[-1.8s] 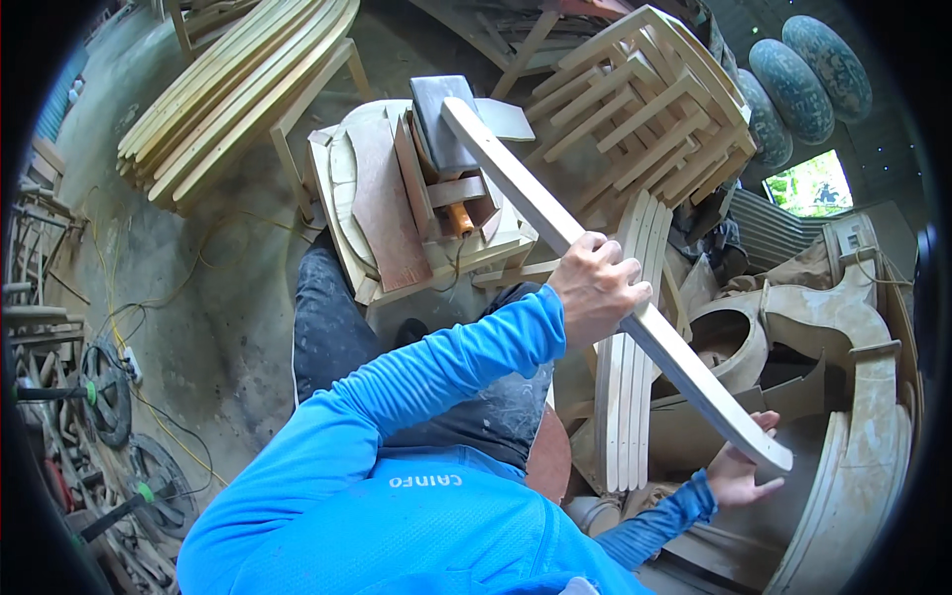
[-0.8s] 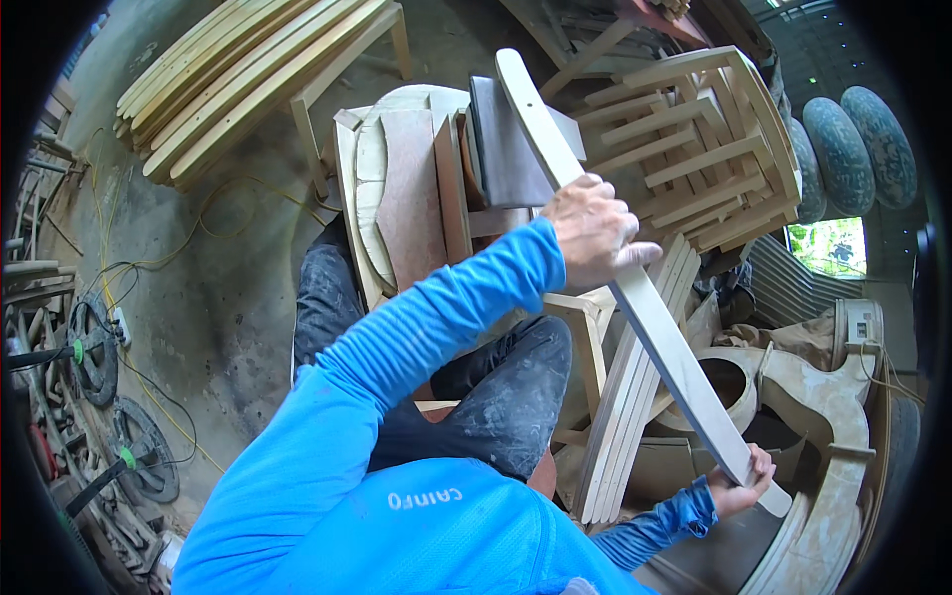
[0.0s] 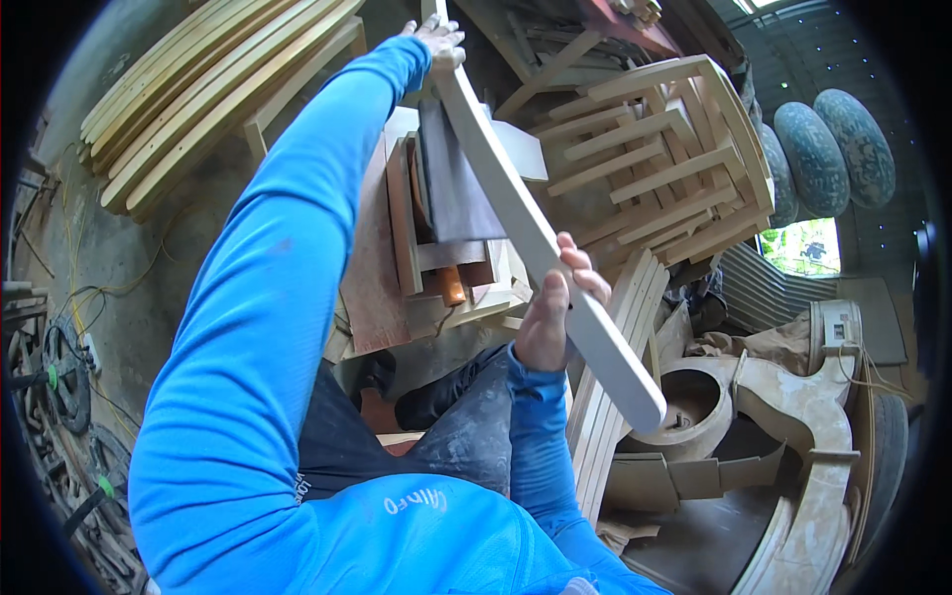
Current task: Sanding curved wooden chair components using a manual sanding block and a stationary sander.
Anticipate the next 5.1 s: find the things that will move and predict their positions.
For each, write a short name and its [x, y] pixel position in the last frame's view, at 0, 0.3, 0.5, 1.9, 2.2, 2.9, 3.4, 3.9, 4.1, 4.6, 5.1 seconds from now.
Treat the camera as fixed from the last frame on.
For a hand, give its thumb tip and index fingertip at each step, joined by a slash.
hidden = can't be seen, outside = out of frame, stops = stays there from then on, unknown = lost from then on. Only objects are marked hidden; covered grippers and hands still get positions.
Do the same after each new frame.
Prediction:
curved wooden chair slat: [498, 181] [570, 321] [608, 391] [527, 251] [607, 415] [546, 265] [492, 175] [572, 371] [578, 401] [564, 311] [531, 170]
left hand: [461, 62]/[465, 45] [547, 242]/[541, 226] [622, 380]/[598, 344] [543, 245]/[522, 206] [599, 454]/[612, 420] [554, 215]/[530, 180] [528, 183]/[516, 140] [565, 391]/[581, 387] [575, 451]/[597, 452] [560, 340]/[583, 338] [507, 355]/[528, 315]
right hand: [563, 285]/[589, 277] [685, 493]/[701, 478] [740, 585]/[751, 571] [593, 425]/[618, 425] outside [568, 421]/[590, 423] [500, 307]/[505, 294] [596, 525]/[602, 497] [584, 565]/[577, 521] [546, 451]/[565, 416] [521, 197]/[542, 164]

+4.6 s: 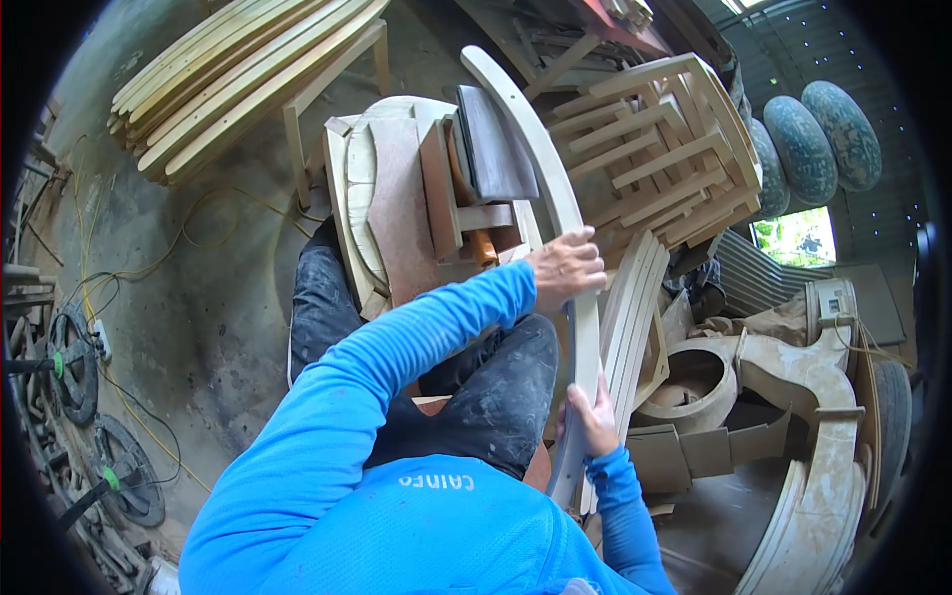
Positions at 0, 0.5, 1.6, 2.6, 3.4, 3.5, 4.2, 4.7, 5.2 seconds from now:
curved wooden chair slat: [577, 260] [542, 144] [575, 194] [541, 272] [494, 289] [497, 293] [610, 308] [638, 361] [627, 338]
left hand: [575, 288]/[595, 283] [533, 296]/[551, 253] [519, 292]/[514, 243] [526, 286]/[532, 277] [526, 301]/[535, 290] [534, 308]/[535, 289] [573, 371]/[574, 336] [538, 358]/[540, 341] [523, 356]/[523, 343]
right hand: [572, 390]/[584, 361] [534, 165]/[549, 139] [595, 302]/[606, 264] [573, 448]/[601, 412] [540, 474]/[544, 449] [538, 479]/[541, 454] [578, 451]/[597, 441] [610, 436]/[623, 437] [611, 420]/[625, 414]

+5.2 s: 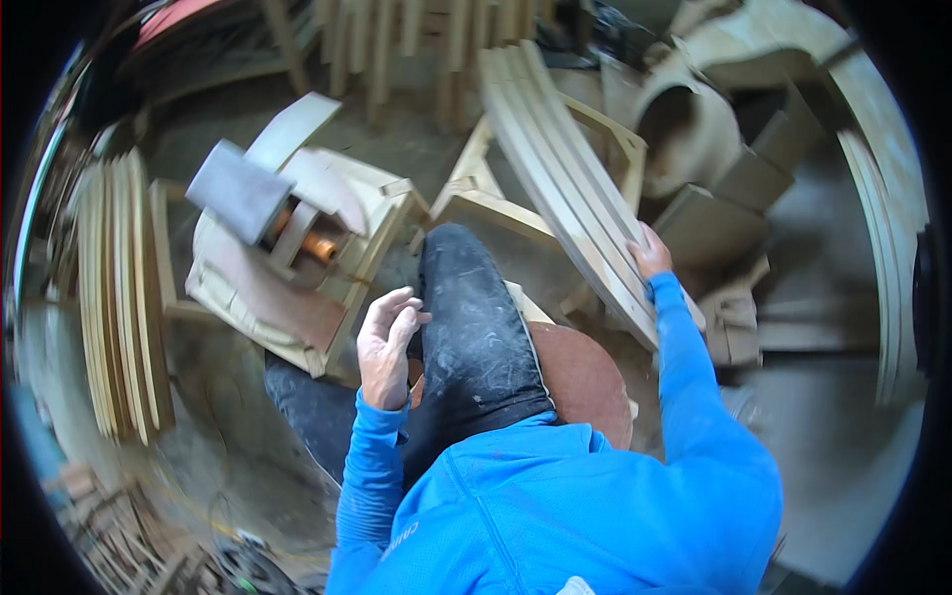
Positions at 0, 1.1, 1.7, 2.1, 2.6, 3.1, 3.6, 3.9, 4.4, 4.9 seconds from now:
curved wooden chair slat: [583, 156] [605, 174] stops
curved wooden chair slat: hidden [138, 291] [142, 265] [255, 189] [401, 308] [400, 300] [384, 297] [387, 306] [384, 302] [321, 216]
left hand: [417, 309]/[417, 292] [154, 365]/[136, 369] [189, 351]/[200, 348] [281, 195]/[288, 177] [292, 195]/[237, 183] [255, 178]/[226, 161] [259, 176]/[231, 158] [276, 194]/[245, 171] [285, 198]/[251, 174] [218, 138]/[199, 126]
right hand: [634, 244]/[646, 227] [451, 287]/[435, 261] [402, 314]/[381, 290] [400, 338]/[398, 231] [587, 394]/[592, 361] [576, 367]/[571, 335] [568, 380]/[565, 345] [588, 404]/[588, 367] [594, 404]/[592, 365] [503, 293]/[496, 254]

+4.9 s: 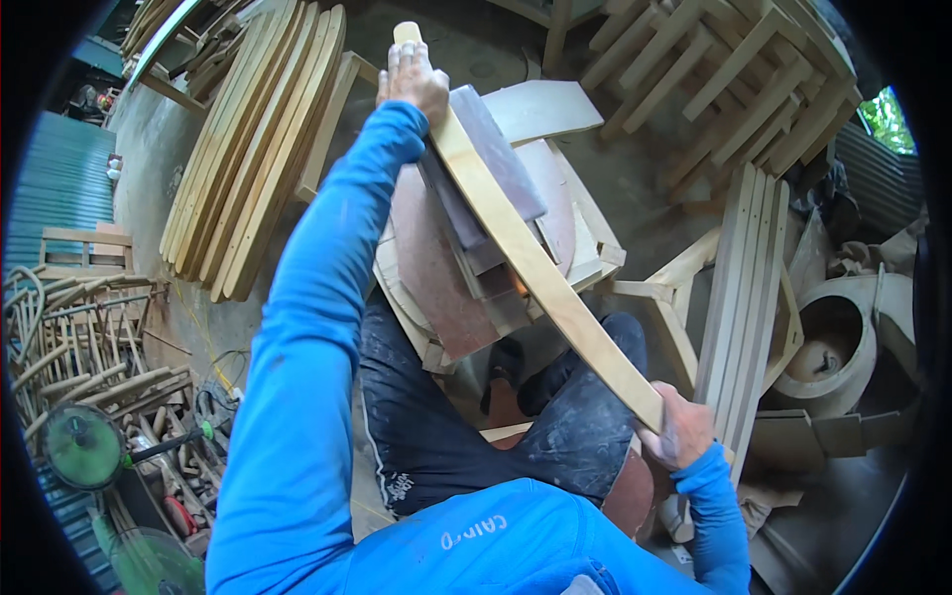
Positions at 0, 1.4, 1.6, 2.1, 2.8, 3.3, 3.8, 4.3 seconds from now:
curved wooden chair slat: [524, 253] [507, 197] [511, 211] [536, 273] [481, 198] [491, 198] [429, 102] [383, 52]
left hand: [436, 72]/[416, 43] [435, 48]/[411, 21] [471, 113]/[434, 72] [501, 161]/[468, 112] [454, 128]/[417, 92] [489, 139]/[452, 99] [418, 53]/[388, 34] [419, 44]/[382, 20]
right hand: [630, 425]/[649, 391] [589, 359]/[603, 297] [579, 349]/[592, 284] [634, 464]/[652, 418] [566, 350]/[578, 288] [570, 381]/[594, 336] [503, 242]/[520, 198] [428, 125]/[452, 90]

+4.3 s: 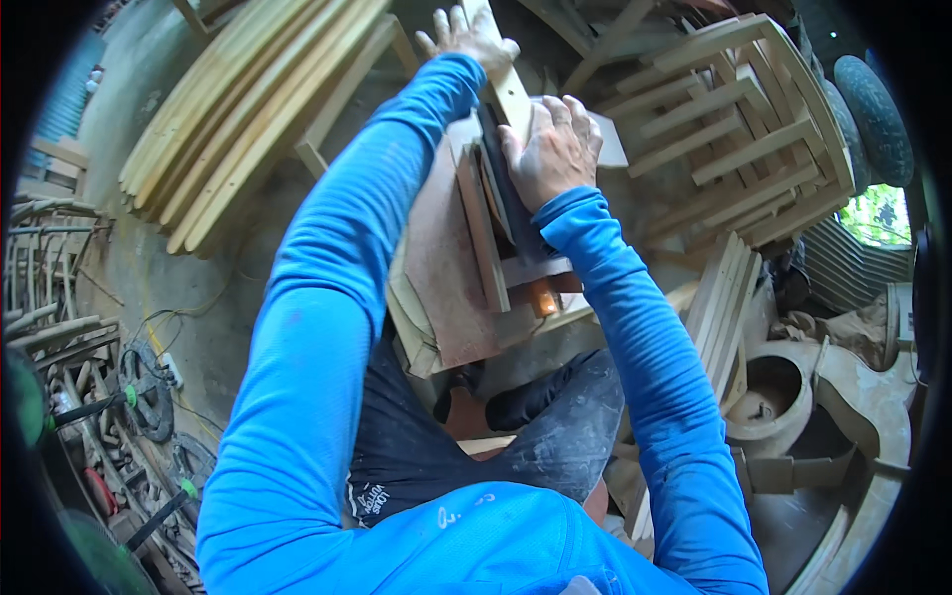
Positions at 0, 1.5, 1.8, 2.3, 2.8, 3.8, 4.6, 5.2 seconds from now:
curved wooden chair slat: [483, 37] [507, 55] [486, 52] [552, 186] [574, 239] [514, 115] [573, 315] [570, 374]
left hand: [513, 45]/[482, 4] [524, 66]/[499, 23] [510, 57]/[476, 16] [591, 242]/[553, 170] [581, 189]/[562, 129] [520, 74]/[492, 30] [576, 242]/[551, 173] [553, 203]/[537, 135]
right hand: [512, 133]/[545, 108] [523, 161]/[553, 128] [521, 151]/[549, 116] [591, 359]/[617, 321] [605, 411]/[629, 378] [589, 279]/[609, 232] [617, 469]/[628, 443] [627, 522]/[635, 498]

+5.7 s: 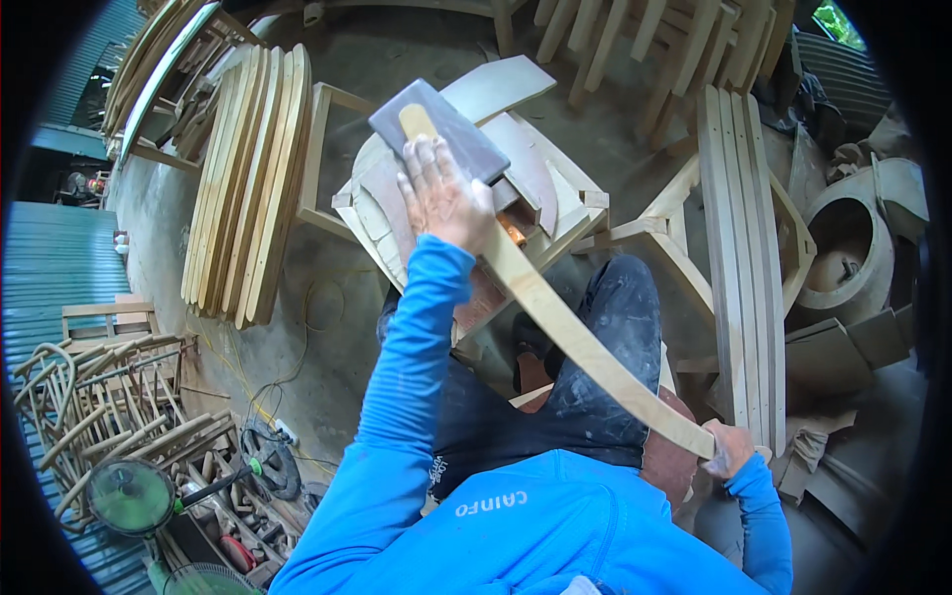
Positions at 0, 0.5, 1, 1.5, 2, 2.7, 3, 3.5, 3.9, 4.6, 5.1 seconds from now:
curved wooden chair slat: [544, 309] [552, 307] [478, 207] [410, 114] [510, 236] [432, 53] [517, 307] [577, 313] [559, 301] [546, 306] [545, 304]
right hand: [698, 453]/[703, 430] [703, 461]/[708, 433] [636, 364]/[631, 304] [504, 209]/[496, 148] [644, 395]/[637, 338] [618, 435]/[673, 429] [712, 406]/[747, 376] [711, 421]/[723, 410] [689, 412]/[697, 395] [682, 426]/[685, 402] [680, 436]/[683, 403]

